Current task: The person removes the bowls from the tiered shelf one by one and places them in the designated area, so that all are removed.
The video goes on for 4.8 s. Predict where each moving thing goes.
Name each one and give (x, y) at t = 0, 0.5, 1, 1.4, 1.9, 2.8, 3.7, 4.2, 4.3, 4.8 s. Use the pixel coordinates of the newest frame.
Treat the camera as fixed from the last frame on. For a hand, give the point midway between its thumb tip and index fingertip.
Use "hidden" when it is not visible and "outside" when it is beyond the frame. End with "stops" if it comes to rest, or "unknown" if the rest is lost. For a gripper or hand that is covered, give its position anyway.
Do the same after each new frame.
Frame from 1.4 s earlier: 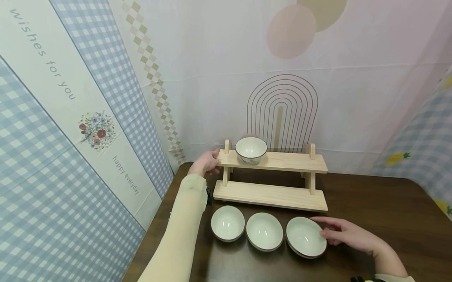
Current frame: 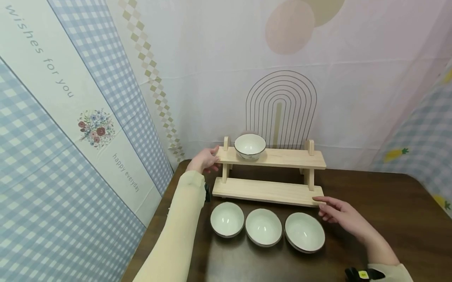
right hand: (317, 201) (302, 186) (282, 161) (278, 145) (268, 140) (264, 142) (264, 145) stops

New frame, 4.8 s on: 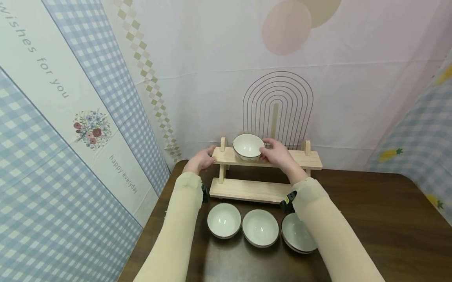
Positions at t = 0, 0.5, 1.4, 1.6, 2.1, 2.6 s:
white ceramic bowl with brown rim: (249, 147) (253, 148) (277, 181) (291, 188) (338, 210) hidden
right hand: (263, 144) (268, 147) (289, 179) (303, 184) (346, 200) unknown

